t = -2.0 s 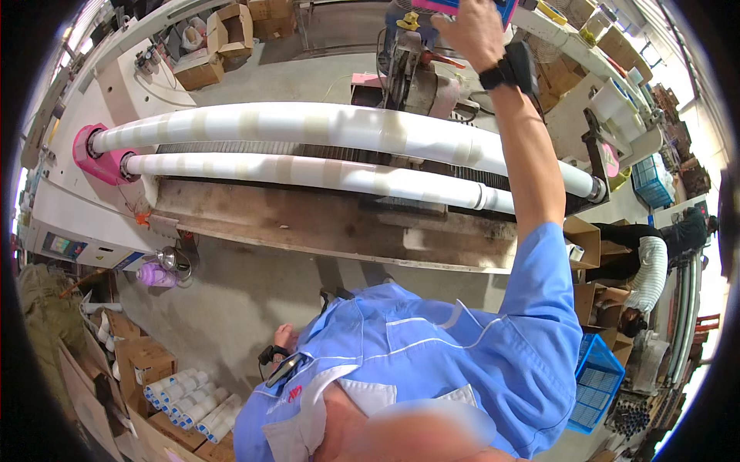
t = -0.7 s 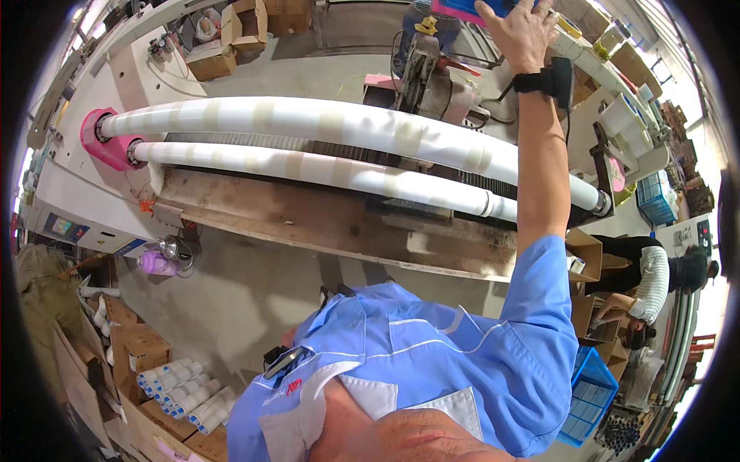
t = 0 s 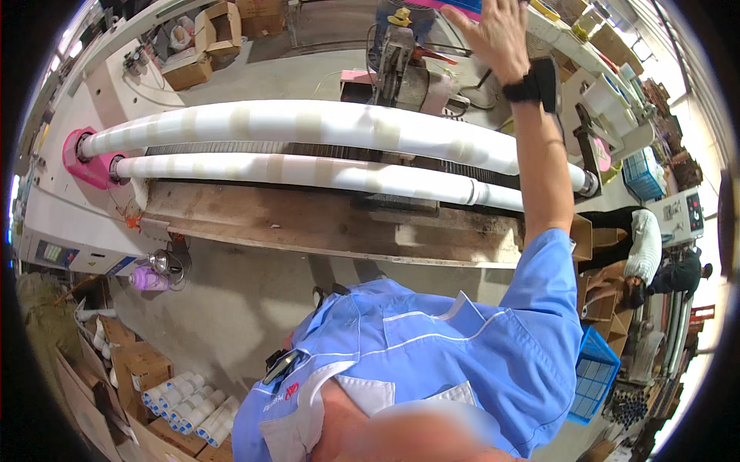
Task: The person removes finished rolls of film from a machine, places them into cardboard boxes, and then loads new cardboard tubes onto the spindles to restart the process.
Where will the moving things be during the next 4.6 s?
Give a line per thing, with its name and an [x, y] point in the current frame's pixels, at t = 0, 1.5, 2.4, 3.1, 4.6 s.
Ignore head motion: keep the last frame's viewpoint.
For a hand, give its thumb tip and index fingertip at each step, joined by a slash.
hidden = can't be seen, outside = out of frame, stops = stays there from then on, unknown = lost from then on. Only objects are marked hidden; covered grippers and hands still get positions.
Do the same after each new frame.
thick long white film roll: [327, 121] [334, 122] [354, 127] [350, 126] [326, 123]
left hand: [299, 331]/[300, 331] [287, 318]/[289, 316] [286, 318]/[287, 316] [292, 289]/[295, 289] unknown
right hand: [450, 13]/outside [480, 159]/[482, 125] [479, 160]/[480, 130] [510, 153]/[505, 141] [460, 161]/[466, 120]

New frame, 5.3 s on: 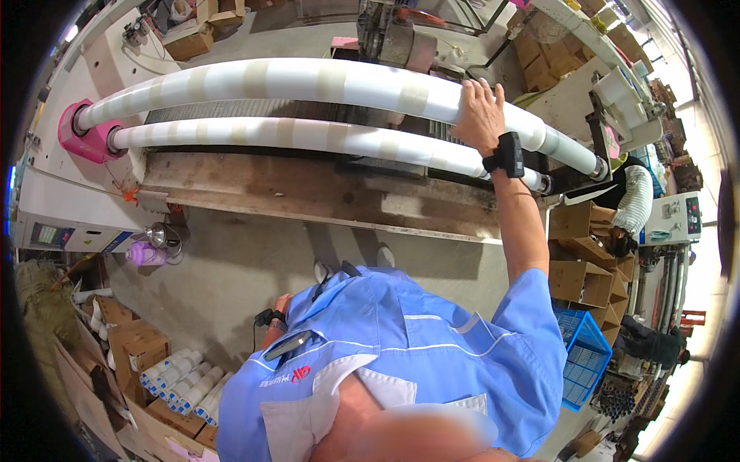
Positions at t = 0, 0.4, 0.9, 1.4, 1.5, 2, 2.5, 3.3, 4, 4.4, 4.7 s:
thick long white film roll: [347, 83] [353, 85] [315, 68] [318, 68] [312, 68] [344, 80] stops
right hand: [460, 123]/[465, 84] [434, 111]/[435, 80] [446, 108]/[449, 70] [451, 111]/[459, 70] [444, 115]/[455, 73] [270, 243]/[274, 249] [280, 246]/[287, 250] [283, 250]/[284, 242] [287, 240]/[286, 232] stops

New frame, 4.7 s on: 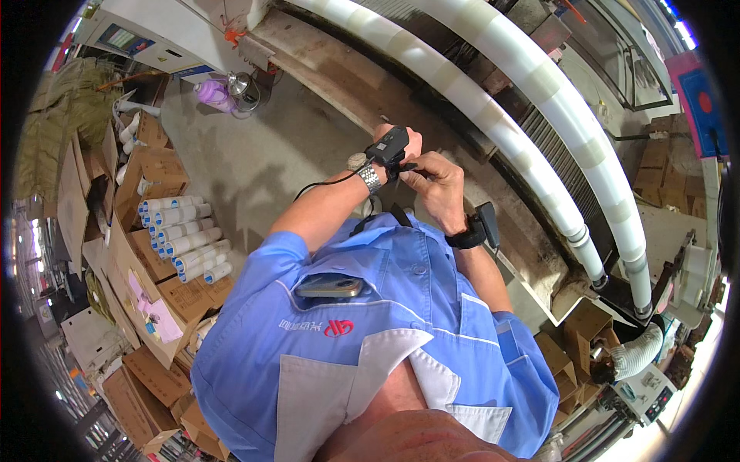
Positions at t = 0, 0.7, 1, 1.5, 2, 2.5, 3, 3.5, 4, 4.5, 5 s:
thick long white film roll: [543, 79] [543, 79] [543, 79] [543, 79] [543, 79] [543, 79] [543, 79] [543, 79] [518, 58] [492, 39] [483, 27]
left hand: [411, 156]/[405, 154] [430, 141]/[421, 145] [424, 168]/[414, 166] [417, 188]/[411, 181] [414, 165]/[413, 153] [430, 194]/[432, 183] [434, 194]/[434, 184] [311, 217]/[307, 216] [306, 210]/[305, 209] [286, 181]/[287, 184] [281, 195]/[280, 196]
right hand: [402, 175]/[406, 168] [394, 174]/[402, 158] [402, 182]/[397, 171] [405, 187]/[405, 183] [412, 170]/[423, 142] [406, 207]/[399, 176] [414, 200]/[414, 155] [466, 204]/[469, 192] [555, 113]/[574, 83] [535, 105]/[559, 70] [511, 73]/[534, 41]

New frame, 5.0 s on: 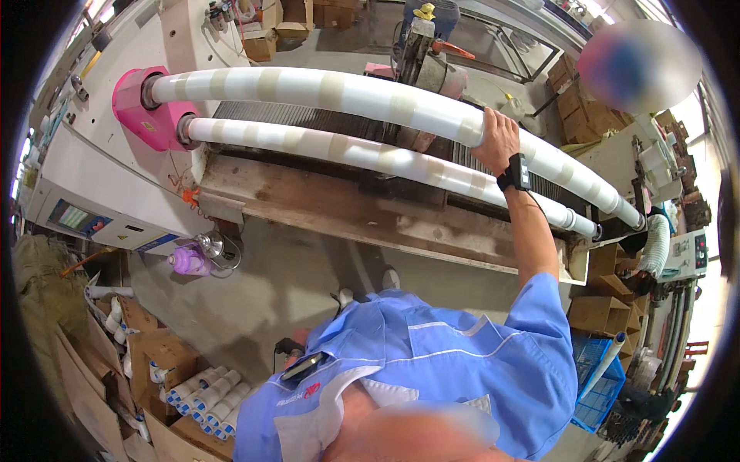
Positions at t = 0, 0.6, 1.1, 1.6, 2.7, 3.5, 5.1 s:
thick long white film roll: [451, 119] [455, 119] [451, 118] [445, 121] [415, 111] [413, 109] [402, 109]
left hand: [312, 333]/[310, 335] [312, 334]/[309, 334] [312, 335]/[311, 331] [310, 325]/[308, 321] [264, 271]/[266, 274] [279, 281]/[281, 281] [274, 302]/[278, 298]
right hand: [480, 144]/[488, 111] [480, 137]/[487, 108] [470, 139]/[480, 102] [460, 144]/[464, 111] [443, 132]/[446, 101] [446, 131]/[449, 99] [404, 125]/[408, 86]

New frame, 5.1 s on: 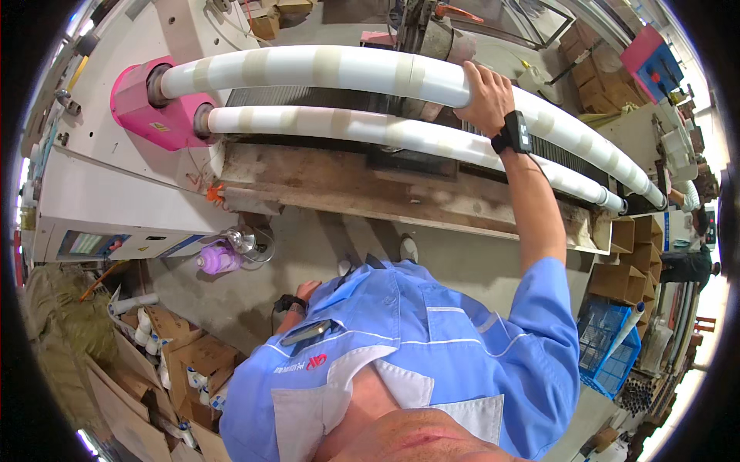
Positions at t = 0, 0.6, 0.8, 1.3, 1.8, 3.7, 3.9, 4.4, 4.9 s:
thick long white film roll: [468, 89] [469, 85] [473, 87] [466, 85] [441, 78] [450, 84] [454, 81] [439, 75] [431, 71]
left hand: [318, 288]/[321, 284] [325, 289]/[326, 288] [323, 286]/[325, 285] [322, 285]/[324, 285] [329, 284]/[328, 284] [310, 308]/[309, 304] [310, 323]/[308, 322] [289, 309]/[290, 307] [288, 304]/[289, 304]
right hand: [465, 104]/[470, 64] [453, 104]/[454, 61] [454, 104]/[455, 57] [456, 105]/[458, 60] [457, 101]/[463, 61] [452, 98]/[453, 62] [441, 95]/[442, 58] [404, 95]/[404, 47] [392, 81]/[395, 38]

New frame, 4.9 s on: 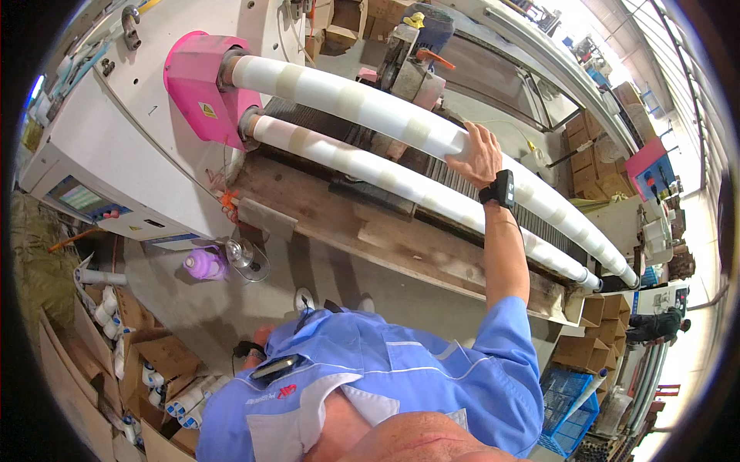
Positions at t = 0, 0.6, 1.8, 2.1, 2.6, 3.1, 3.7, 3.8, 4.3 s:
thick long white film roll: [486, 159] [483, 161] [489, 166] [460, 145] [474, 152] [466, 149] [461, 143] [460, 143] [478, 161]
left hand: [275, 331]/[274, 331] [281, 332]/[278, 332] [283, 317]/[281, 316] [287, 319]/[285, 319] [309, 256]/[306, 243] [425, 161]/[421, 119] [438, 153]/[428, 114] [438, 155]/[428, 115] [414, 167]/[429, 117]
right hand: [451, 158]/[466, 122] [444, 159]/[463, 124] [446, 162]/[466, 131] [443, 155]/[466, 126] [445, 149]/[467, 128] [442, 151]/[465, 130] [447, 150]/[469, 129] [447, 150]/[469, 130] [446, 146]/[466, 138]

